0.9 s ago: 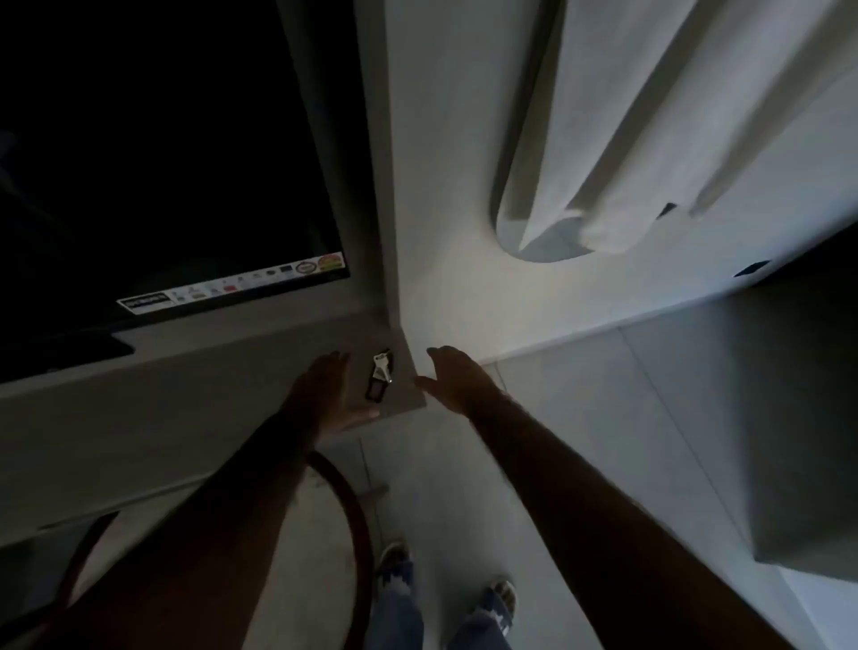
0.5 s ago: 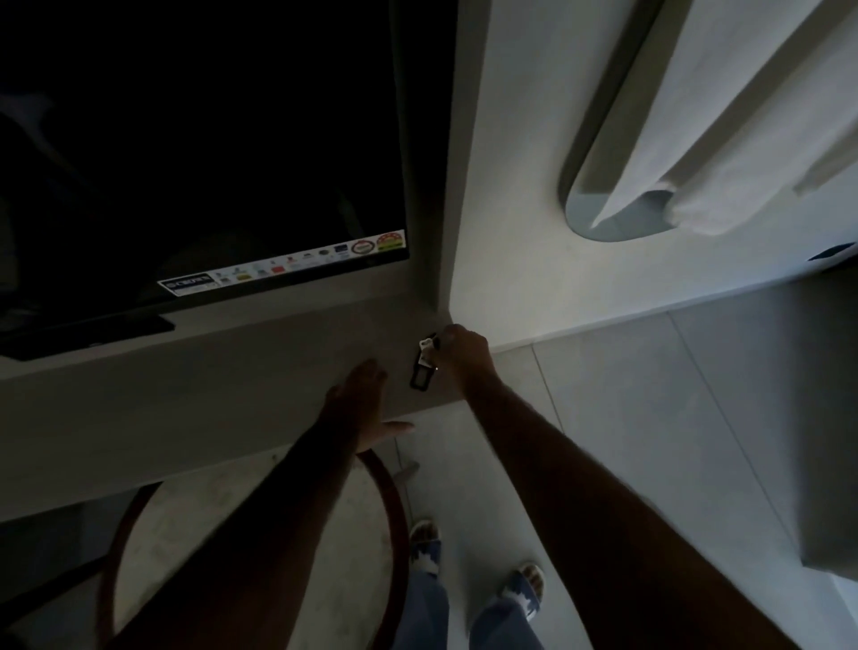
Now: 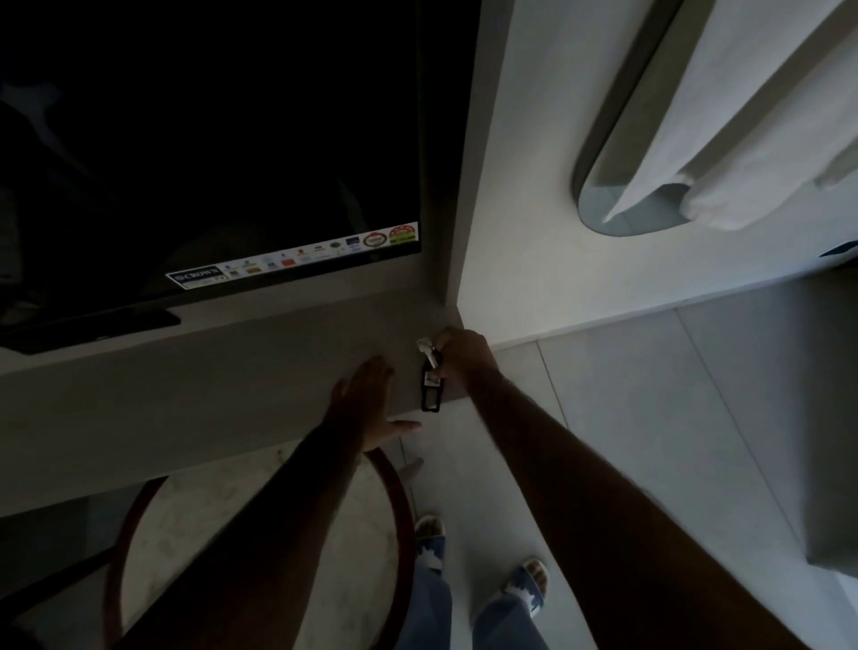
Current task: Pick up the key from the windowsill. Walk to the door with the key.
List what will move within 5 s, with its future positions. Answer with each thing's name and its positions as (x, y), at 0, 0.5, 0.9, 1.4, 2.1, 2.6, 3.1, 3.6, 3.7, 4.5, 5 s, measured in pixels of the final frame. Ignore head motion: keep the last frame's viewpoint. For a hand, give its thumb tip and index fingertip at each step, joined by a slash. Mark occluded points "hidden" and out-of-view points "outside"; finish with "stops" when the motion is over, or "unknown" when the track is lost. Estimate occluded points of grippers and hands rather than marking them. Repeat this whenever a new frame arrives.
key with black tag: (430, 374) (475, 368) (629, 350) outside hidden hidden hidden hidden hidden hidden hidden
left hand: (420, 422)/(387, 361) (451, 404)/(420, 344) (561, 378)/(542, 294) outside unknown
right hand: (437, 370)/(438, 353) (476, 377)/(483, 354) (622, 368)/(637, 337) outside unknown

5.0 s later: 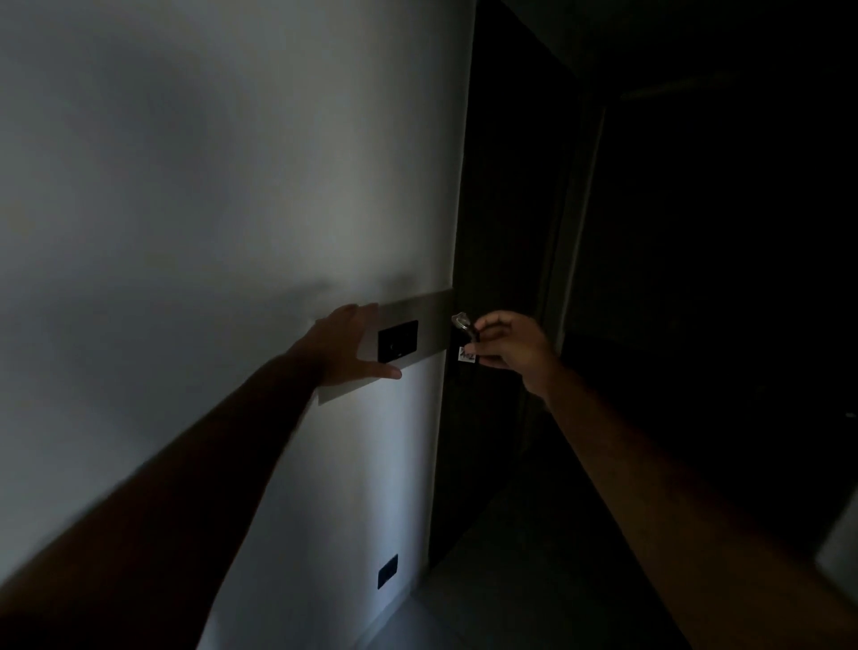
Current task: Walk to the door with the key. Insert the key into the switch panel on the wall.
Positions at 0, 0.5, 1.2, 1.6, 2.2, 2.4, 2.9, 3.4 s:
key with black tag: (465, 346) (448, 311) (447, 290) (427, 284) (416, 294) (416, 298) (410, 311) (409, 318)
left hand: (400, 374)/(372, 302) (405, 324)/(380, 272) (411, 303)/(390, 260) (403, 294)/(384, 248) (395, 268)/(374, 233) (387, 270)/(362, 235) stops
right hand: (468, 355)/(474, 332) (451, 316)/(454, 299) (449, 294)/(451, 277) (428, 289)/(432, 272) (419, 298)/(418, 283) (418, 302)/(417, 287) (412, 317)/(412, 301) (413, 325)/(412, 308)

